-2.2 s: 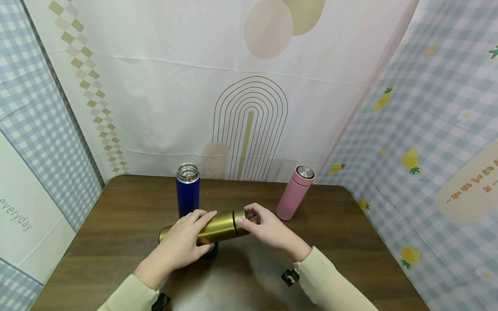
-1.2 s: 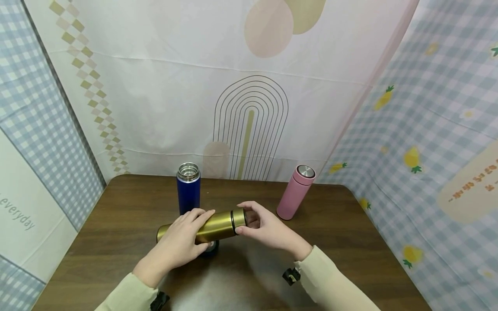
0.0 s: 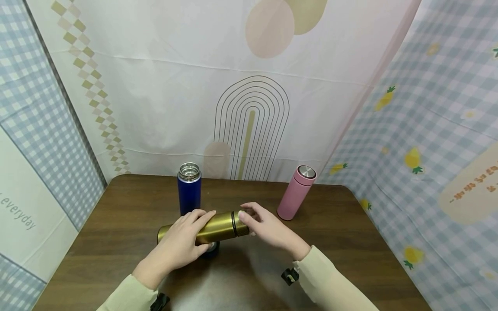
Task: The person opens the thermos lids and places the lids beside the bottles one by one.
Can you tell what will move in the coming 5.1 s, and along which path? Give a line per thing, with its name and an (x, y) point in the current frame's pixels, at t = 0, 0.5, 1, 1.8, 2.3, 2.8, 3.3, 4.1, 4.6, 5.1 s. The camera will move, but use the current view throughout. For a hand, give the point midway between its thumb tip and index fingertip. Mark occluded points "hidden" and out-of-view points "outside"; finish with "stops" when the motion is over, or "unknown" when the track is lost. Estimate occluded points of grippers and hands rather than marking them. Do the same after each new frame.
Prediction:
gold thermos bottle: (198, 230) (196, 229) (197, 229) (194, 229) (194, 227) (201, 224) (221, 208) (229, 195) (227, 197) (224, 199)
gold thermos lid: (241, 224) (238, 222) (240, 225) (240, 225) (249, 221) (254, 220) (257, 221) (252, 231) (248, 235) (249, 236)
left hand: (216, 227) (214, 227) (214, 227) (211, 228) (207, 225) (211, 220) (227, 206) (230, 190) (229, 192) (227, 195)
right hand: (241, 212) (238, 219) (241, 216) (239, 225) (247, 220) (252, 219) (254, 218) (251, 230) (247, 232) (248, 234)

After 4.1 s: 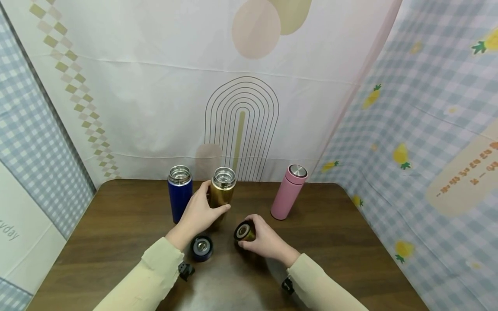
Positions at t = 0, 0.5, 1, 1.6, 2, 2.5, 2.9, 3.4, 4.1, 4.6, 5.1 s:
gold thermos lid: (245, 232) (241, 235) (242, 236) (236, 240) (235, 239) (235, 239) (235, 239) (235, 240) (234, 244) stops
left hand: (222, 192) (221, 194) (219, 197) (221, 194) (226, 188) (228, 187) (228, 187) (229, 190) (223, 201) (231, 210) (256, 205)
right hand: (244, 230) (240, 234) (242, 235) (236, 241) (235, 241) (236, 241) (235, 241) (235, 241) (247, 233) (272, 222) (302, 196)

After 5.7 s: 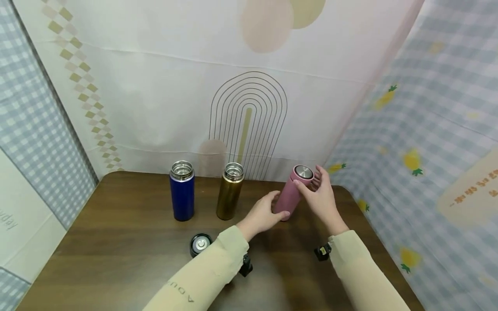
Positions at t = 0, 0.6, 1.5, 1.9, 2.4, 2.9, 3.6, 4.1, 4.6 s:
pink thermos bottle: (290, 199) (286, 199) (255, 211) (234, 222) (212, 229) (203, 225) (209, 235) (207, 234) (203, 232)
pink thermos lid: (303, 175) (296, 179) (280, 188) (262, 200) (249, 216) (248, 221) (248, 224) (250, 223) (246, 220)
left hand: (285, 201) (288, 198) (263, 211) (241, 222) (224, 225) (218, 223) (221, 233) (221, 233) (218, 229)
right hand: (308, 173) (297, 178) (280, 185) (263, 199) (251, 210) (245, 216) (246, 219) (247, 220) (244, 215)

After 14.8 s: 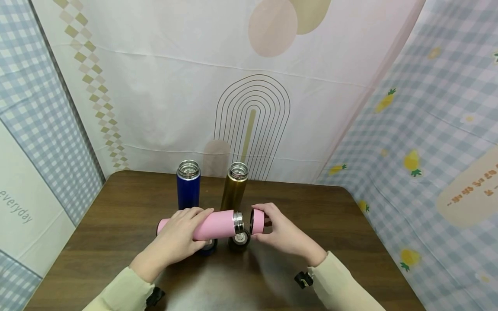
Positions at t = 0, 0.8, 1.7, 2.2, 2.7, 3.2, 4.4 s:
pink thermos bottle: (201, 226) (210, 222) (241, 207) (262, 202) (269, 198) (271, 196) (270, 193)
pink thermos lid: (258, 221) (263, 220) (279, 229) (281, 235) (277, 239) (272, 238) (273, 238)
left hand: (213, 225) (219, 220) (246, 208) (268, 202) (271, 195) stops
right hand: (253, 223) (260, 219) (277, 228) (280, 234) (277, 237) stops

